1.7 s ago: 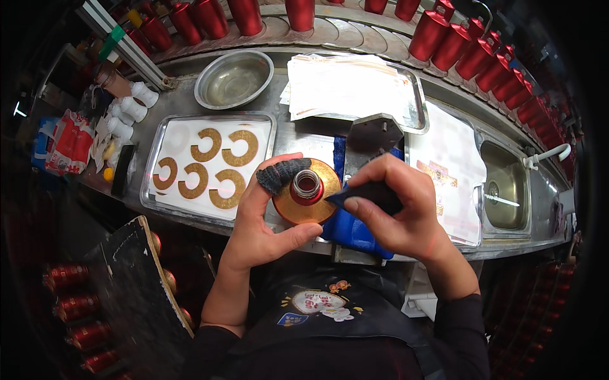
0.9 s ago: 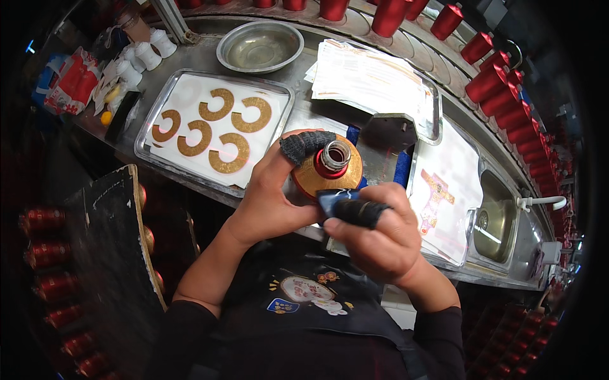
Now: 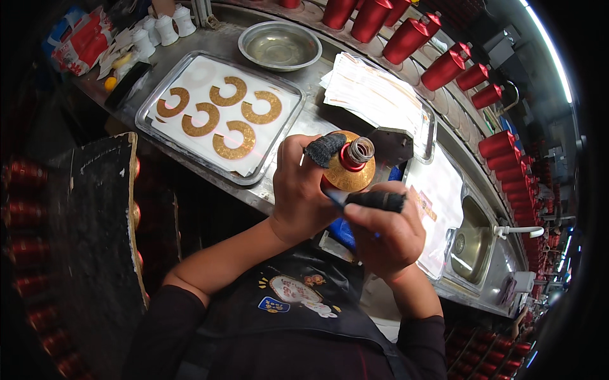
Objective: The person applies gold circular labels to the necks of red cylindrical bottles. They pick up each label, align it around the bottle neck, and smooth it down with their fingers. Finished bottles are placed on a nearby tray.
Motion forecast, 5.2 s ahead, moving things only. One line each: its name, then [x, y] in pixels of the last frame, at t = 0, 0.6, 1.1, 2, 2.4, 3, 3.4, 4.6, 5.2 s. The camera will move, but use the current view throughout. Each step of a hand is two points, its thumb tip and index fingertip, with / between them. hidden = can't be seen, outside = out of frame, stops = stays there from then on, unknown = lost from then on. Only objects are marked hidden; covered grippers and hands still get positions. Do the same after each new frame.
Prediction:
red bottle with gold shoulder: [347, 167] [346, 168] [344, 167] [331, 168] [323, 168] [316, 161] [319, 162] [335, 169] [334, 171]
dark blue squeegee: [341, 199] [357, 187] [353, 186] [342, 207] [378, 179] [364, 128] [378, 184] [363, 116] [394, 139]
left hand: [358, 193]/[342, 142] [350, 202]/[350, 141] [355, 194]/[345, 137] [348, 195]/[326, 145] [326, 203]/[325, 144] [308, 205]/[322, 116] [326, 206]/[317, 136] [330, 208]/[341, 138] [329, 212]/[342, 144]
right hand: [352, 209]/[352, 203] [359, 199]/[364, 191] [354, 201]/[361, 192] [345, 224]/[349, 217] [362, 173]/[375, 163] [355, 128]/[363, 116] [361, 177]/[372, 169] [350, 121]/[353, 108] [377, 135]/[382, 127]

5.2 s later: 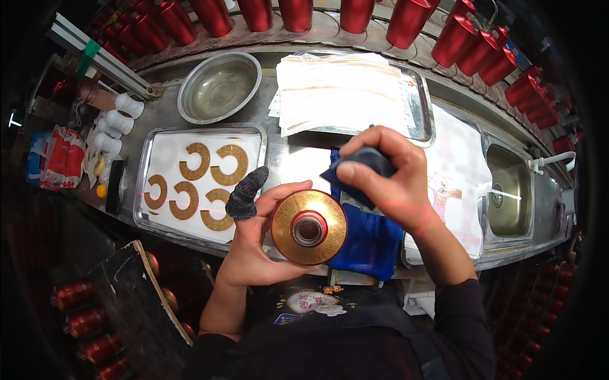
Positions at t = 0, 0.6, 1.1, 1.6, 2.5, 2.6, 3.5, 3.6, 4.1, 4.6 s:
red bottle with gold shoulder: [308, 227] [309, 220] [313, 212] [313, 210] [313, 203] [313, 204] [311, 207] [308, 205] [310, 203] [296, 188]
dark blue squeegee: [360, 171] [342, 250] [321, 241] [321, 237] [358, 257] [374, 202] [351, 168] [358, 148] [334, 269] [396, 241]
left hand: [316, 270]/[308, 191] [325, 255]/[306, 193] [335, 227]/[298, 190] [333, 234]/[299, 175] [345, 229]/[299, 190] [340, 227]/[289, 186] [321, 243]/[296, 182] [320, 243]/[291, 177] [330, 237]/[292, 183] [327, 208]/[259, 143]
right hand: [334, 180]/[340, 161] [359, 257]/[353, 260] [338, 256]/[327, 261] [335, 247]/[323, 252] [340, 253]/[343, 242] [363, 190]/[372, 175] [336, 154]/[340, 139] [339, 145]/[349, 133] [337, 272]/[329, 270] [404, 218]/[399, 216]

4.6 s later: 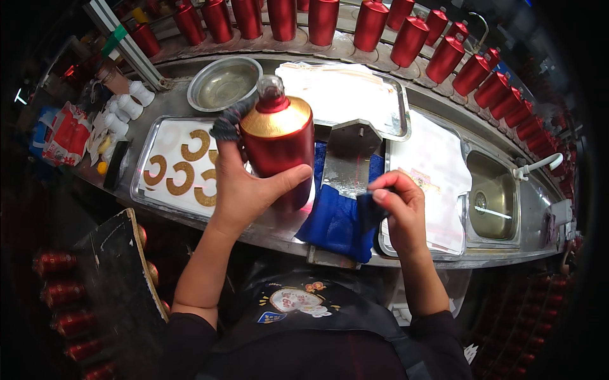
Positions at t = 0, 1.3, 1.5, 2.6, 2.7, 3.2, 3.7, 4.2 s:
red bottle with gold shoulder: [280, 150] [351, 198] stops
dark blue squeegee: [369, 211] [402, 211] [404, 207] [403, 91] [412, 89] [485, 143] [483, 213] [483, 322]
white decal backing sheet: hidden [326, 84] [326, 85] [359, 88] [366, 67] [431, 95] [459, 177] [480, 292]
thin gold decal strip: hidden [327, 74] [328, 75] [370, 80] [378, 67] [436, 91] [460, 161] [420, 119]
left hand: [305, 172]/[255, 116] [274, 74]/[273, 70] [279, 82]/[273, 75] [374, 36]/[373, 16] [362, 30]/[356, 8] [402, 57]/[392, 31] [429, 91]/[423, 68] [404, 54]/[404, 47]
right hand: [376, 189]/[371, 188] [393, 197]/[395, 177] [394, 195]/[397, 175] [373, 62]/[371, 55] [387, 50]/[384, 50] [471, 86]/[464, 86] [490, 160]/[486, 165] [498, 302]/[496, 300]

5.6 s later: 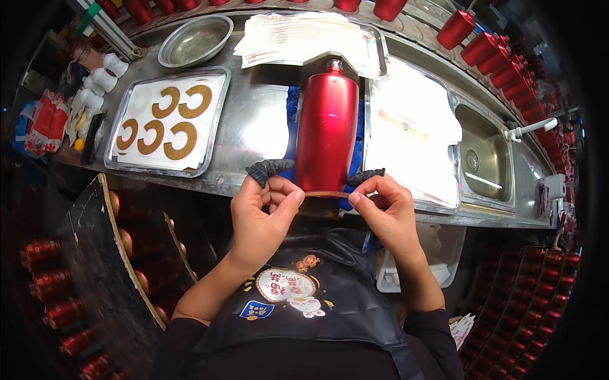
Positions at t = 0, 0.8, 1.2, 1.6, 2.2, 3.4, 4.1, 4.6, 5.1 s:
left hand: [298, 191]/[287, 185] [311, 193]/[285, 135] [304, 182]/[286, 135] [313, 186]/[292, 138] [305, 185]/[289, 139] [309, 186]/[285, 139] [303, 212]/[298, 196] [308, 212]/[305, 196] [323, 192]/[332, 163]
right hand: [351, 197]/[357, 201] [364, 195]/[365, 201] [368, 196]/[369, 203] [370, 199]/[370, 205] [371, 197]/[372, 206] [368, 194]/[369, 202] [360, 190]/[360, 196] [356, 187]/[358, 195] [347, 191]/[350, 194]

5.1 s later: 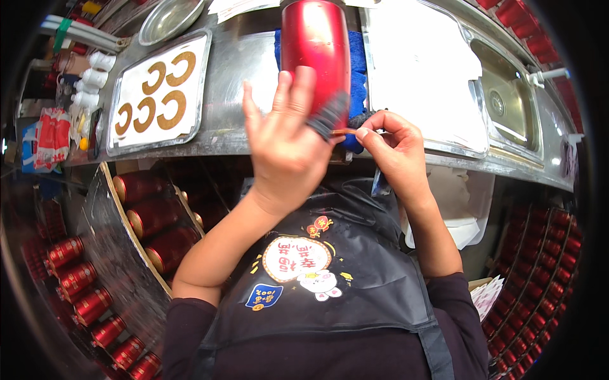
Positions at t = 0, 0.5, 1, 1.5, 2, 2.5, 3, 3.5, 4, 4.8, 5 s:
dark blue squeegee: [380, 182] [391, 193] [388, 185] [381, 184] [388, 186] [384, 184] [392, 191] [391, 187] stops
thin gold decal strip: [344, 132] [329, 136] [341, 134] [328, 134] [328, 135] [328, 134] [327, 136] [332, 135] [320, 135] [329, 136] [334, 134]
left hand: [329, 137]/[332, 100] [305, 160]/[294, 136] [314, 155]/[317, 137] [326, 140]/[315, 92] [303, 159]/[295, 136] [330, 155]/[328, 150] [308, 160]/[293, 130] [303, 156]/[299, 136] [317, 152]/[332, 133] [306, 158]/[297, 137] [309, 157]/[305, 131]
right hand: [358, 134]/[361, 137] [365, 141]/[371, 144] [361, 136]/[367, 139] [351, 141]/[356, 141] [358, 137]/[364, 140] [357, 136]/[361, 138] [363, 139]/[368, 143] [363, 137]/[368, 141] stops

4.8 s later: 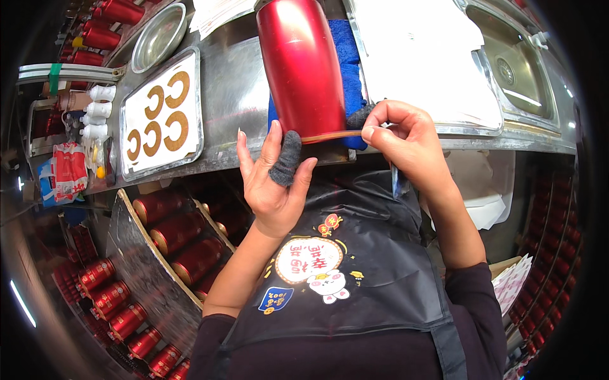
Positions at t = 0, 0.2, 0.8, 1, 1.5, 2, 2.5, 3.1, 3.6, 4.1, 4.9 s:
dark blue squeegee: [398, 181] [396, 179] [387, 181] [397, 190] [397, 180] [386, 182] [394, 184] [386, 179] [351, 187] [345, 194] [343, 195]
thin gold decal strip: [329, 136] [334, 134] [316, 138] [323, 139] [335, 135] [319, 138] [327, 138] [328, 136] [319, 139] [315, 138] [324, 139]
left hand: [311, 161]/[298, 141] [313, 159]/[303, 135] [317, 148]/[284, 108] [311, 162]/[288, 136] [319, 162]/[306, 141] [317, 140]/[292, 102] [312, 160]/[297, 144] [315, 136]/[308, 101] [289, 141]/[267, 99] [308, 137]/[288, 101] [290, 141]/[285, 113]
right hand: [363, 131]/[368, 134] [361, 130]/[366, 134] [352, 137]/[355, 137] [363, 140]/[369, 141] [363, 133]/[368, 134] [350, 137]/[357, 138] [359, 137]/[365, 140] [351, 134]/[355, 137] [320, 145]/[349, 113] [322, 136]/[350, 104] [302, 143]/[348, 100]

